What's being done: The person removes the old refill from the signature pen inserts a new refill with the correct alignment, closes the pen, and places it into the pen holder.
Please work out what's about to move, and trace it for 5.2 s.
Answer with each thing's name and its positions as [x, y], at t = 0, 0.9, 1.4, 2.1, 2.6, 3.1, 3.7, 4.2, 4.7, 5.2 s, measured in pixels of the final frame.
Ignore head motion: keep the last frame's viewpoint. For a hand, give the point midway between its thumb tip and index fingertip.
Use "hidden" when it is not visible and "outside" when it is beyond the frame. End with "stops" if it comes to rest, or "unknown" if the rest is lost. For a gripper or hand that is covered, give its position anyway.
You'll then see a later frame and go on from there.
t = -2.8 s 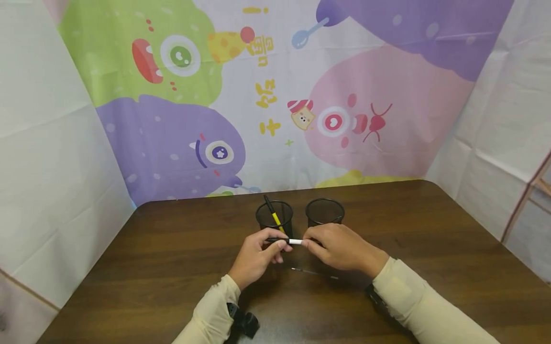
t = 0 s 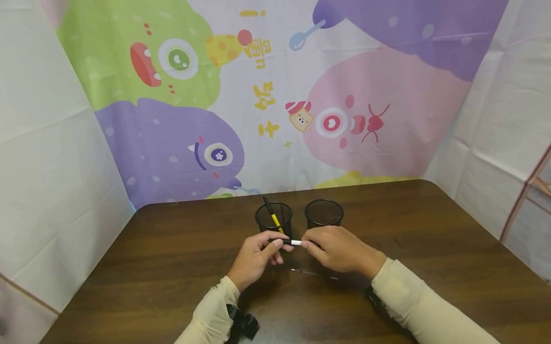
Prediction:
black and white signature pen: [294, 243] [294, 246] [294, 245] [293, 245] [292, 245] [292, 247] [289, 246] [291, 246] [285, 239] [283, 231]
left hand: [283, 236] [284, 239] [284, 239] [284, 235] [283, 234] [281, 233] [280, 232] [282, 230] [276, 224] [274, 215]

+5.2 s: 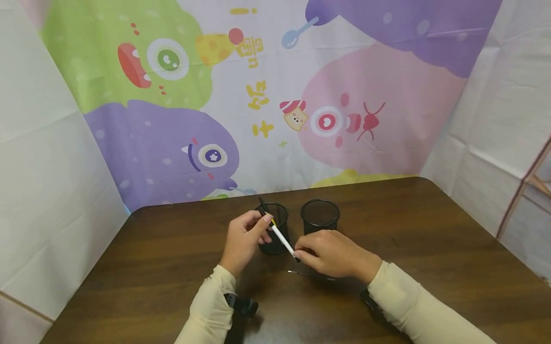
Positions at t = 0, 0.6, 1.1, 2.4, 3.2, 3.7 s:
black and white signature pen: [278, 233] [266, 220] [254, 205] [259, 217] [262, 225] [259, 228]
left hand: [269, 217] [255, 204] [244, 194] [251, 201] [255, 204] [250, 202]

